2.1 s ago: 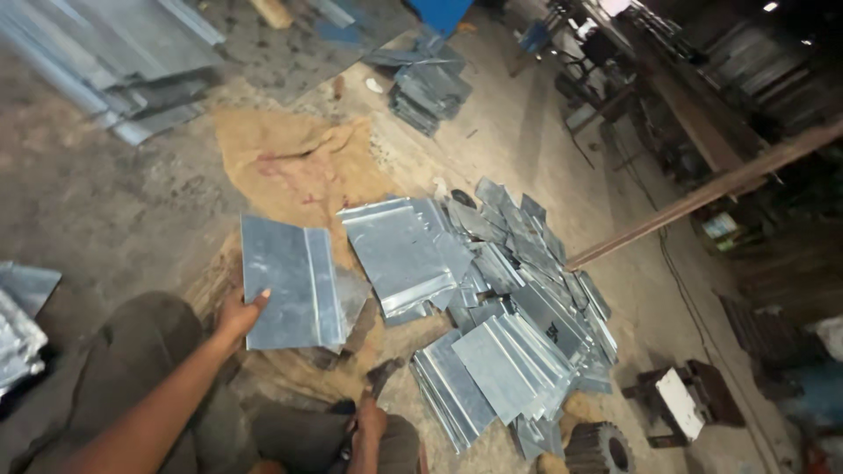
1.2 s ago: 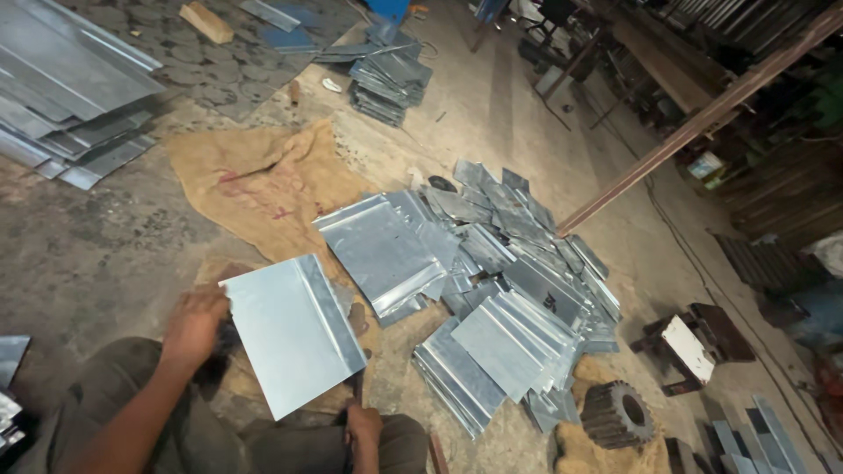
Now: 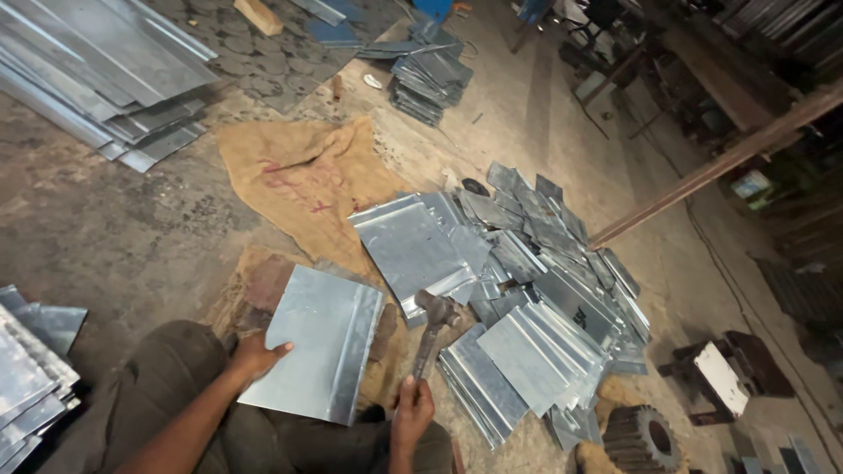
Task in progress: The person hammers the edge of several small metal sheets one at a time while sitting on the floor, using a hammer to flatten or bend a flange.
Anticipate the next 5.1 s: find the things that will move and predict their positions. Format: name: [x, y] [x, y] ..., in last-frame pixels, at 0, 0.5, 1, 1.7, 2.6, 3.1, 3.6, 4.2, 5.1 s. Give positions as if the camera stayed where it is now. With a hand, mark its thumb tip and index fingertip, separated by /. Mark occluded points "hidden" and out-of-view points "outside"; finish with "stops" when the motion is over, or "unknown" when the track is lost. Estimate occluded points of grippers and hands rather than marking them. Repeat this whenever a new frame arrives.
small ribbed galvanized metal sheet: [315, 344] [309, 360] [305, 361] [306, 355] [301, 357] [303, 357] [303, 355] stops
steel hammer: [428, 340] [430, 317] [397, 309] [398, 296] [366, 306] [372, 302] [413, 312] [368, 318] [352, 334]
left hand: [300, 342]/[289, 332] [287, 358]/[270, 346] [282, 357]/[259, 353] [272, 351]/[251, 352] [278, 358]/[245, 357] [279, 357]/[246, 357] [280, 354]/[249, 356] stops
right hand: [412, 371]/[403, 386] [407, 350]/[426, 328] [385, 346]/[404, 327] [386, 342]/[406, 317] [362, 329]/[377, 310] [362, 331]/[373, 311] [389, 350]/[410, 332] [358, 352]/[372, 331] [349, 353]/[361, 331]

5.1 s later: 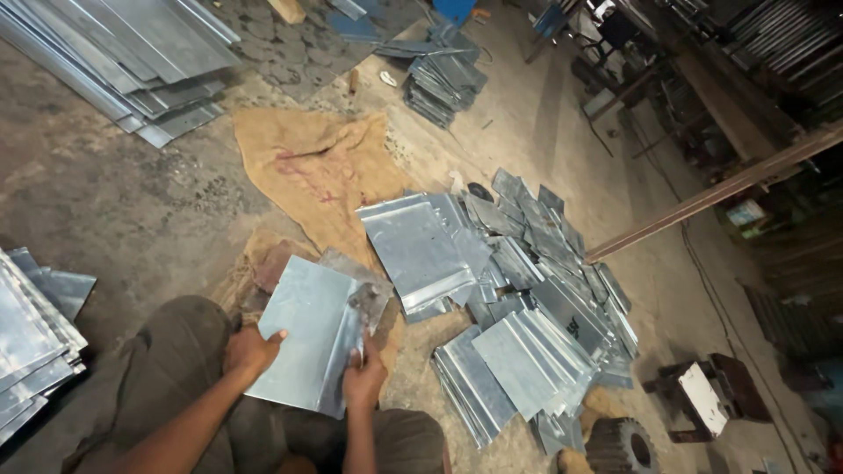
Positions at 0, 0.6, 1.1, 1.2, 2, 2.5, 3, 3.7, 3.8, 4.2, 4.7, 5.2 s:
small ribbed galvanized metal sheet: [312, 336] [326, 280] [332, 255] [332, 255] [327, 251] [330, 255] [326, 247] [327, 255] [325, 254] [324, 255] [326, 259] [330, 252]
steel hammer: [364, 324] [393, 331] [359, 327] [359, 335] [378, 309] [362, 325] [376, 316] [380, 321] [411, 326] [371, 326] [378, 321] [377, 318]
left hand: [285, 332]/[256, 331] [328, 300]/[324, 272] [332, 288]/[330, 263] [332, 285]/[331, 260] [327, 283]/[327, 259] stops
right hand: [360, 343]/[374, 322] [382, 361]/[399, 344] [350, 356]/[354, 353] [347, 352]/[344, 361] [372, 334]/[367, 342] [362, 337]/[368, 349] [362, 333]/[370, 331] [377, 355]/[378, 360] [397, 362]/[400, 359] [365, 362]/[385, 346] [369, 358]/[387, 336] [361, 355]/[381, 334]

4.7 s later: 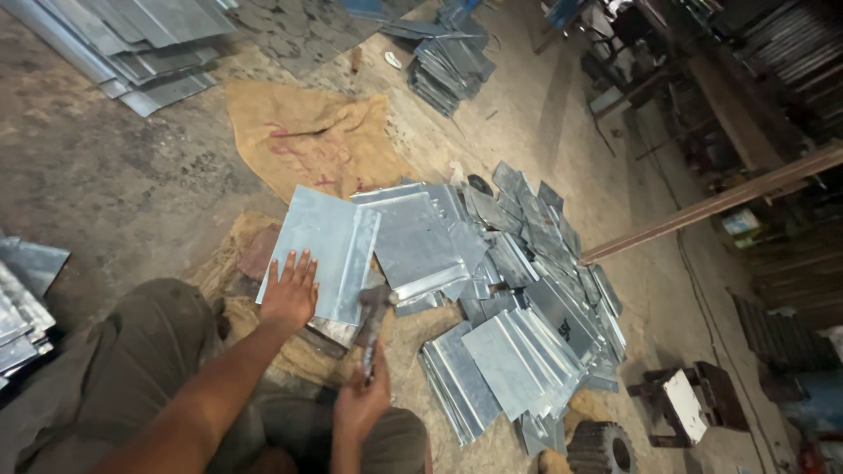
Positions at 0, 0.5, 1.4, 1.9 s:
small ribbed galvanized metal sheet: [320, 257] [325, 250] [324, 271] [303, 286]
steel hammer: [371, 327] [370, 322] [365, 351] [395, 358]
left hand: [317, 281]/[314, 255] [318, 281]/[317, 255] [320, 299]/[319, 272] [286, 311]/[263, 278]
right hand: [361, 364]/[381, 343] [352, 360]/[373, 339] [355, 369]/[378, 347] [387, 368]/[408, 356]

